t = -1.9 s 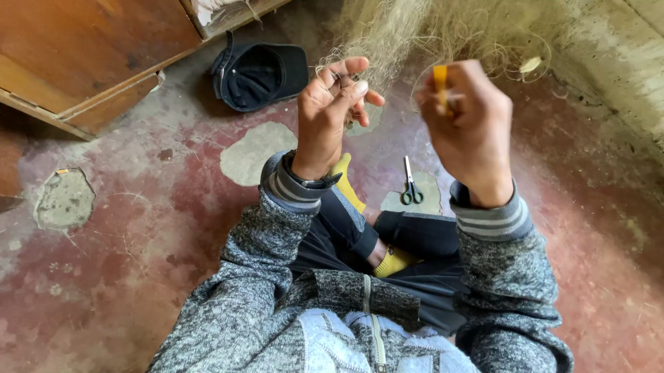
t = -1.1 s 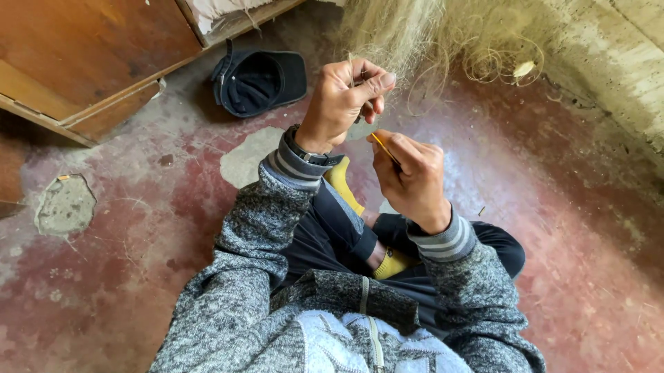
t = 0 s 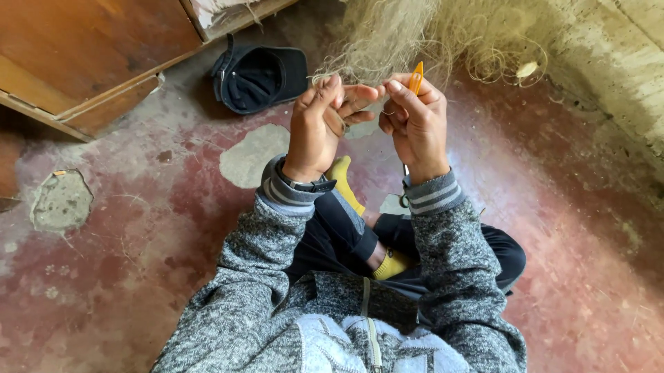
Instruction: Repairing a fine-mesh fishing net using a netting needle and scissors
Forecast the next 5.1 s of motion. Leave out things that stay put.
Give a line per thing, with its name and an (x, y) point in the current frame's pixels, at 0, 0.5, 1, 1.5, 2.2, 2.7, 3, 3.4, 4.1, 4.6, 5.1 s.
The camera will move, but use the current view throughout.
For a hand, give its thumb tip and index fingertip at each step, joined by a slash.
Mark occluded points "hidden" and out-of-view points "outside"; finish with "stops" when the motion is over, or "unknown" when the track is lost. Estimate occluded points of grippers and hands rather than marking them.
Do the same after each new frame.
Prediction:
orange netting needle: (416, 82) (425, 90) (426, 96) (425, 97) (370, 152) (370, 156) (380, 160) (428, 176) (448, 182) (463, 186) (463, 186)
pale fine-mesh fishing net: (405, 33) (416, 35) (415, 37) (416, 38) (408, 43) (408, 43) (408, 44) (408, 40) (410, 13) (394, 22) (396, 25)
left hand: (333, 76)/(335, 105) (343, 86)/(340, 105) (315, 89)/(326, 117) (312, 95)/(329, 126) (332, 111)/(339, 135) (328, 110)/(340, 131) (327, 110)/(339, 131) (327, 105)/(339, 126) (347, 82)/(363, 90) (326, 89)/(352, 93) (327, 91)/(353, 92)
right hand: (391, 82)/(386, 81) (401, 88)/(398, 90) (403, 94)/(400, 97) (401, 95)/(397, 99) (357, 148)/(347, 149) (360, 151)/(349, 153) (371, 154)/(361, 157) (422, 158)/(422, 137) (419, 183)/(437, 180) (398, 182)/(413, 179) (409, 179)/(415, 179)

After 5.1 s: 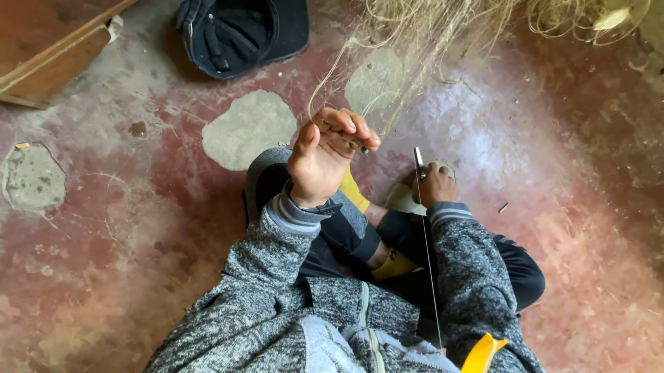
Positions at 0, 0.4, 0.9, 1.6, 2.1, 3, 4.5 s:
black-handled scissors: (420, 169) (421, 165) (433, 185) (411, 142) (414, 145) (451, 161) (423, 187)
pale fine-mesh fishing net: (425, 29) (425, 34) (423, 43) (424, 41) (426, 38) (427, 33) outside
left hand: (309, 131)/(349, 131) (310, 130)/(349, 132) (332, 128)/(360, 133) (336, 130)/(360, 136) (337, 131)/(361, 137) (335, 125)/(363, 132) (484, 110)/(584, 113)
right hand: (422, 175)/(429, 173) (423, 180)/(427, 174) (420, 197)/(445, 169) (401, 167)/(417, 137) (402, 168)/(418, 141) (436, 182)/(455, 150) outside

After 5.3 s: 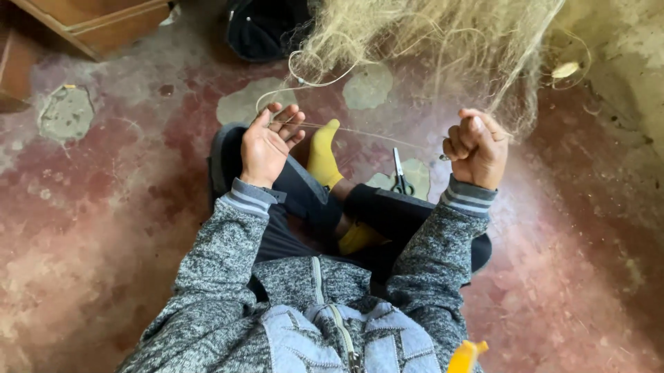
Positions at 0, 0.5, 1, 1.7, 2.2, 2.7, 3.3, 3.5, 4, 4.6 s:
pale fine-mesh fishing net: (441, 36) (358, 51) (368, 79) (420, 43) (430, 14) outside outside outside (413, 2) outside
left hand: (268, 110)/(279, 105) (174, 105)/(196, 87) (199, 94)/(240, 92) (300, 54)/(294, 45) (346, 47)/(395, 71) (337, 10)/(337, 18) (346, 8)/(369, 23) (370, 37)/(378, 37) (343, 27)/(345, 23) (323, 21)/(327, 20)
right hand: (476, 122)/(465, 111) (445, 110)/(438, 110) (429, 118)/(417, 92) (405, 53)/(402, 48) (393, 50)/(385, 48) (386, 57)/(379, 52) (389, 52)/(383, 50) (396, 59)/(389, 58) (390, 57)/(383, 56) (398, 60)/(391, 51)

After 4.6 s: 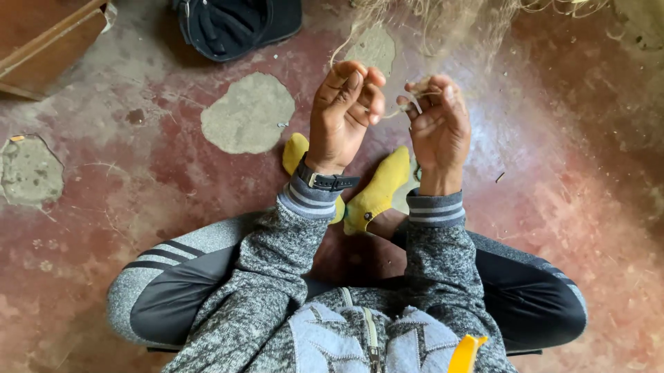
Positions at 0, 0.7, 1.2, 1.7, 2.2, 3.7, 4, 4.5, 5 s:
black-handled scissors: hidden (417, 139) (400, 137) (378, 163) (410, 220) (420, 90) (414, 95) (423, 96) (410, 88)
pale fine-mesh fishing net: (436, 21) (424, 33) (424, 24) (427, 15) (416, 31) (416, 37) (420, 33) (419, 18) (428, 7)
left hand: (359, 78)/(364, 76) (340, 94)/(356, 80) (269, 98)/(322, 88) (263, 105)/(318, 94) (285, 103)/(328, 92) (256, 128)/(322, 106) (270, 137)/(336, 109) (230, 115)/(297, 105) (243, 119)/(311, 112)
right hand: (447, 92)/(435, 80) (414, 150)/(426, 147) (398, 137)/(398, 145) (372, 171)/(370, 176) (440, 246)/(413, 234) (422, 162)/(431, 113) (436, 146)/(426, 111) (444, 152)/(434, 120) (430, 154)/(417, 114)

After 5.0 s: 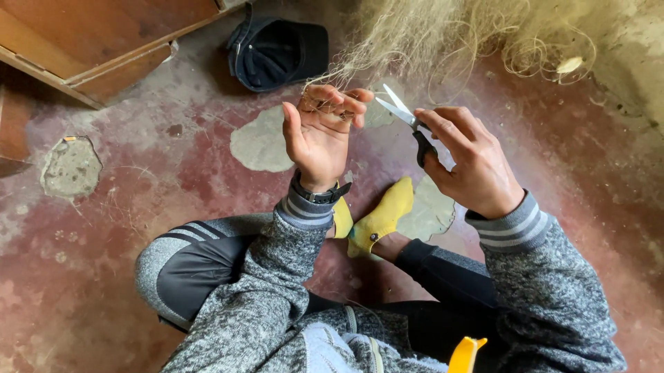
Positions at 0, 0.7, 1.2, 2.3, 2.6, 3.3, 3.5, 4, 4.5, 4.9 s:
black-handled scissors: (415, 123) (409, 117) (419, 123) (461, 109) (456, 106) (467, 104) (454, 125) (469, 100) (459, 103) (456, 104)
pale fine-mesh fishing net: (425, 31) (419, 36) (426, 39) (439, 40) stops
left hand: (282, 105)/(335, 102) (285, 105)/(338, 107) (295, 119)/(343, 116) (288, 115)/(342, 115) (288, 115)/(342, 118) stops
right hand: (428, 150)/(417, 112) (428, 136)/(416, 107) (444, 141)/(428, 115) (475, 135)/(473, 102) (488, 127)/(471, 99) (499, 125)/(489, 94) (465, 159)/(459, 120) (496, 123)/(491, 92) (486, 127)/(479, 93) (483, 123)/(474, 94)

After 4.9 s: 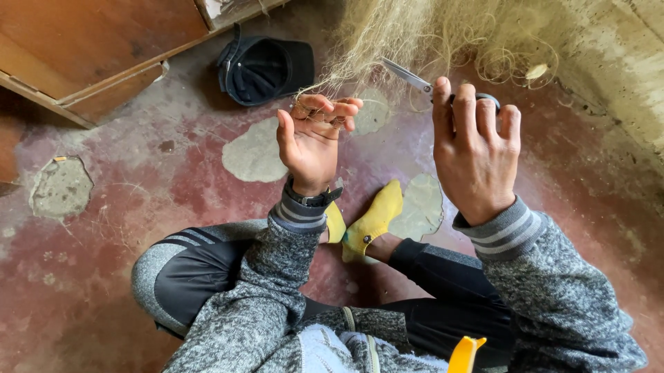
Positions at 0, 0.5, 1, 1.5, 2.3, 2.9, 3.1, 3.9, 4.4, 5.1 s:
black-handled scissors: (428, 89) (439, 99) (455, 98) (447, 181) (455, 149) (405, 100) (405, 98) (409, 98) (410, 99) (446, 173)
pale fine-mesh fishing net: (407, 33) (409, 32) (411, 33) (418, 31) (399, 19) (401, 13) (401, 14) (402, 12) (401, 11) (409, 18)
left hand: (280, 112)/(329, 113) (279, 110)/(327, 108) (273, 110)/(322, 110) (259, 103)/(321, 96) (286, 113)/(336, 102) (305, 114)/(344, 109) (307, 117)/(346, 109) (311, 126)/(348, 114) (309, 127)/(347, 114) (273, 98)/(322, 86)
right hand: (454, 105)/(443, 80) (461, 121)/(454, 92) (474, 126)/(471, 93) (452, 194)/(450, 186) (459, 162)/(450, 141) (410, 143)/(400, 106) (410, 141)/(399, 110) (400, 139)/(400, 115) (406, 138)/(406, 134) (440, 192)/(446, 175)

